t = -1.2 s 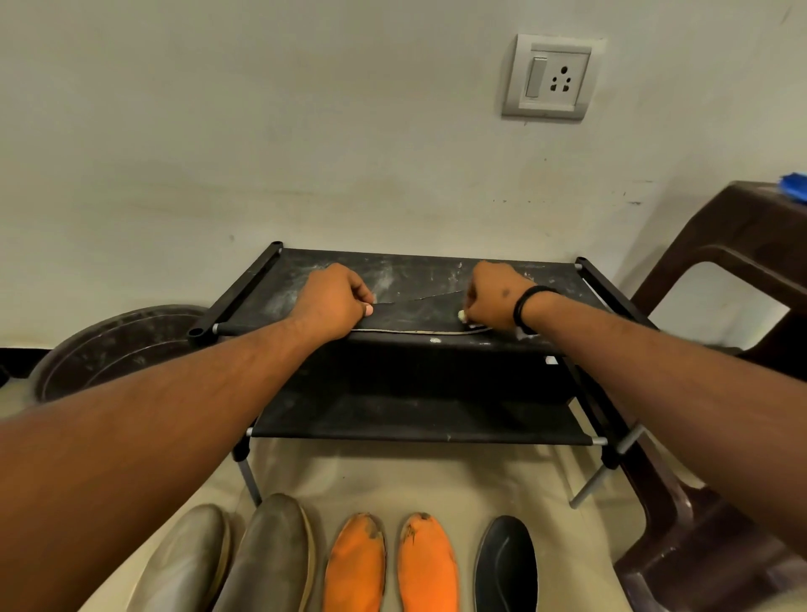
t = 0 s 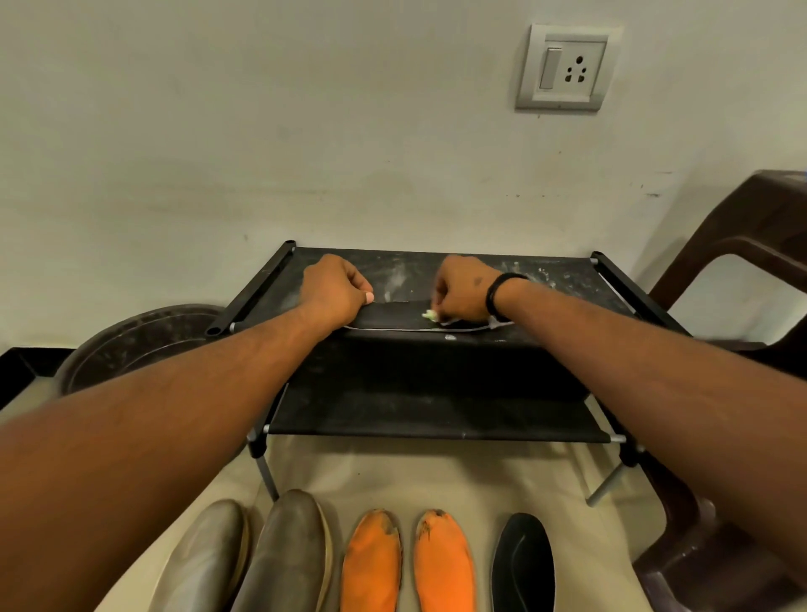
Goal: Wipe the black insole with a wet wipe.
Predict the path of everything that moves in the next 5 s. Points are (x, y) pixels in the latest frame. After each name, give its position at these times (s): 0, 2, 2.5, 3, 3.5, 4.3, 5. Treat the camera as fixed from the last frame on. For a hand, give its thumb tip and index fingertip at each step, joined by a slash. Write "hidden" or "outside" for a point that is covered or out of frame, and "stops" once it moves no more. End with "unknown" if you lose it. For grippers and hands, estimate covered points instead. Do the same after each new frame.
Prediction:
black insole: (410, 315) (596, 584) outside outside (607, 596) stops
black insole: (523, 569) (523, 569) (523, 569) (523, 569) outside (601, 513) (481, 279)
wet wipe: (434, 315) outside outside outside outside (710, 494) (636, 246)
left hand: (365, 296)/(367, 296) outside outside outside outside (619, 526)/(624, 512) (509, 241)/(510, 234)
right hand: (442, 309)/(443, 312) outside outside outside outside (751, 492)/(713, 458) (646, 251)/(633, 260)

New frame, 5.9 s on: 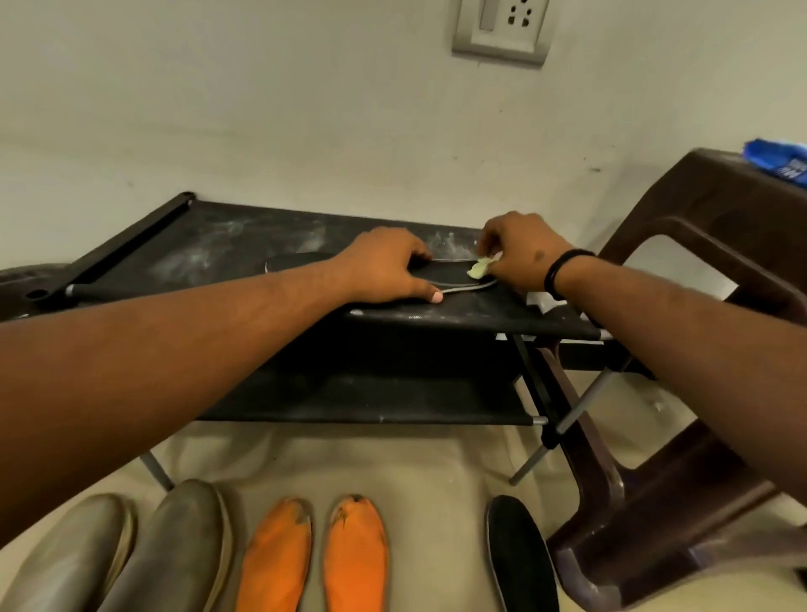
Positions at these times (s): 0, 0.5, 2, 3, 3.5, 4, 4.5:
wet wipe: (483, 268) (465, 283) (470, 282) (447, 286) (475, 280) (474, 281) (465, 285)
left hand: (443, 298)/(431, 263) (427, 295)/(419, 268) (426, 299)/(415, 271) stops
right hand: (475, 271)/(483, 264) (467, 278)/(471, 285) (464, 279)/(464, 285) (461, 280)/(461, 283) (480, 274)/(472, 277) (489, 272)/(472, 279) (465, 276)/(468, 280)

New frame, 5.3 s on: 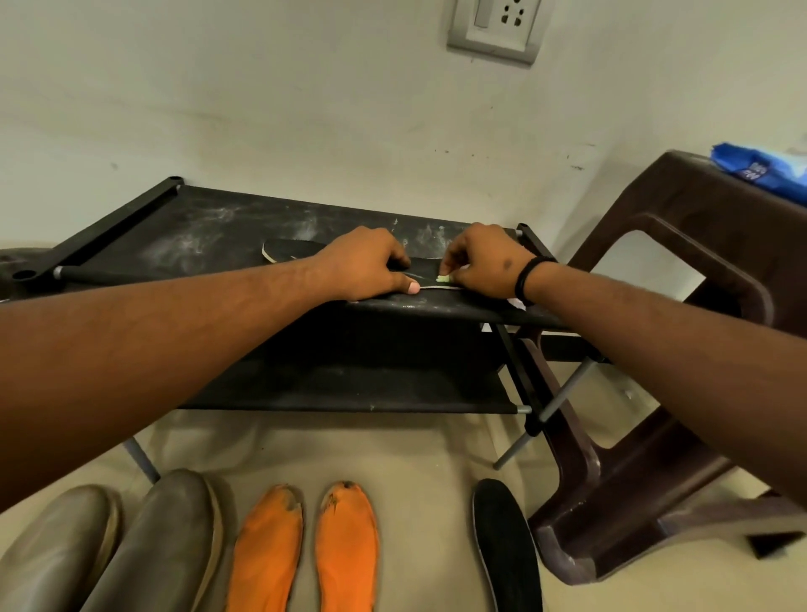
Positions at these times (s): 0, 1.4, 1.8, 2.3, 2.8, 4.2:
wet wipe: (444, 278) (430, 279) (438, 280) (468, 271) (450, 270) (448, 265)
right hand: (458, 273)/(447, 275) (439, 277)/(442, 282) (449, 279)/(452, 283) (472, 267)/(478, 271) (454, 268)/(463, 269) (457, 261)/(456, 255)

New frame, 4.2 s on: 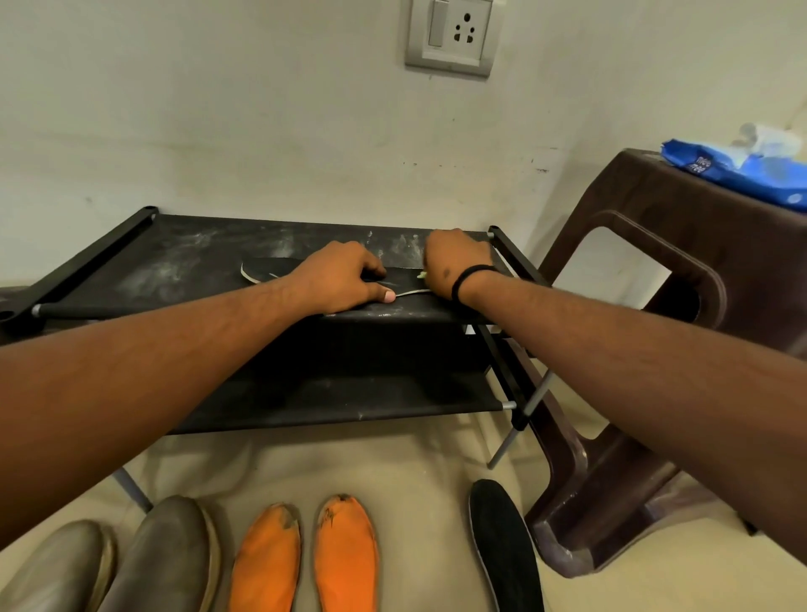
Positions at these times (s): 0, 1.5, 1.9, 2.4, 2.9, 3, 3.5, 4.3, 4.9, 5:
wet wipe: (424, 274) (441, 276) (430, 275) (411, 282) (420, 272) (397, 289) (413, 283) (442, 274) (403, 284) (417, 276)
right hand: (432, 269)/(431, 263) (437, 276)/(438, 270) (427, 278)/(426, 276) (416, 279)/(415, 277) (418, 273)/(416, 272) (409, 284)/(406, 287) (428, 275)/(429, 276) (448, 270)/(448, 273) (418, 279)/(416, 283) (424, 272)/(424, 275)

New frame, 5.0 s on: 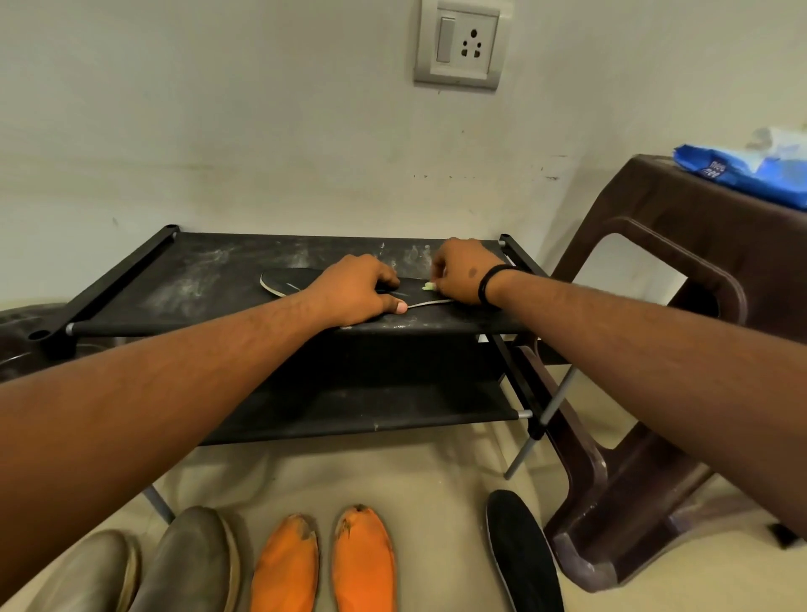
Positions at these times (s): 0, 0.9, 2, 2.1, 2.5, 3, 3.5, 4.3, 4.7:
black insole: (369, 291) (369, 291) (369, 292) (371, 289) (370, 290) (379, 286) (383, 231) (414, 233) (416, 261)
wet wipe: (430, 286) (425, 296) (445, 301) (459, 289) (436, 283) (488, 273) (479, 256) (431, 257) (459, 271)
left hand: (405, 306)/(399, 281) (404, 307)/(398, 283) (404, 308)/(398, 282) (404, 307)/(398, 281) (403, 307)/(397, 281) (412, 306)/(410, 246) (402, 165)/(393, 180) (363, 236)/(366, 242) (343, 247)/(338, 262)
right hand: (437, 283)/(437, 285) (435, 293)/(432, 296) (455, 297)/(455, 301) (464, 284)/(467, 288) (441, 282)/(441, 282) (459, 219)/(461, 226) (465, 172)/(463, 174) (425, 256)/(428, 248) (439, 277)/(445, 270)

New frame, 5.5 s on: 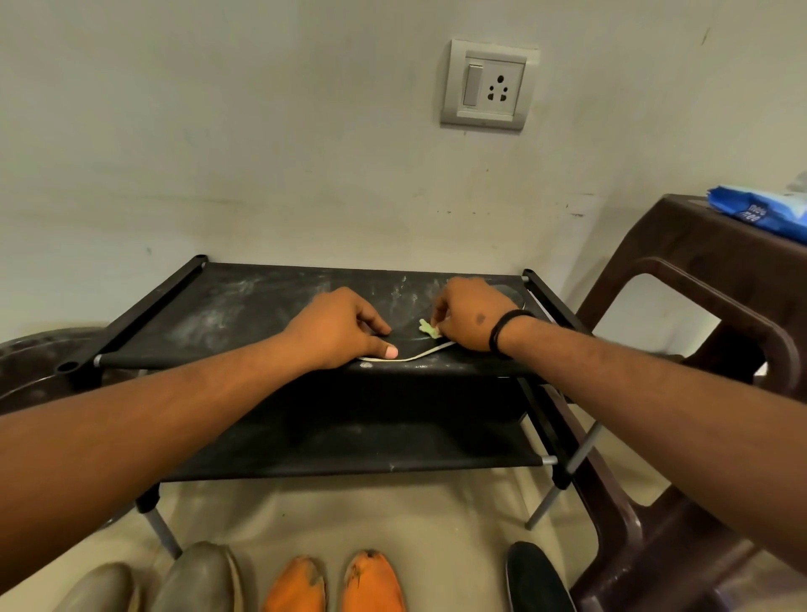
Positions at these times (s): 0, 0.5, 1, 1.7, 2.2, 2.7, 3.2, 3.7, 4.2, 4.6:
wet wipe: (430, 328) (407, 346) (430, 329) (426, 334) (403, 348) (419, 331) (397, 346) (418, 329) (393, 344) (414, 336)
left hand: (399, 353)/(391, 331) (397, 349)/(390, 338) (395, 346)/(389, 342) (396, 348)/(390, 338) (395, 348)/(389, 337) (395, 346)/(389, 337) (395, 346)/(389, 336) (397, 346)/(389, 333) (383, 343)/(385, 320) (381, 337)/(382, 330)
right hand: (435, 325)/(427, 330) (416, 333)/(408, 340) (427, 329)/(427, 334) (425, 332)/(424, 335) (412, 338)/(413, 343) (421, 329)/(421, 333) (407, 335)/(404, 336) (420, 325)/(414, 331) (406, 335)/(402, 338) (424, 329)/(417, 332)

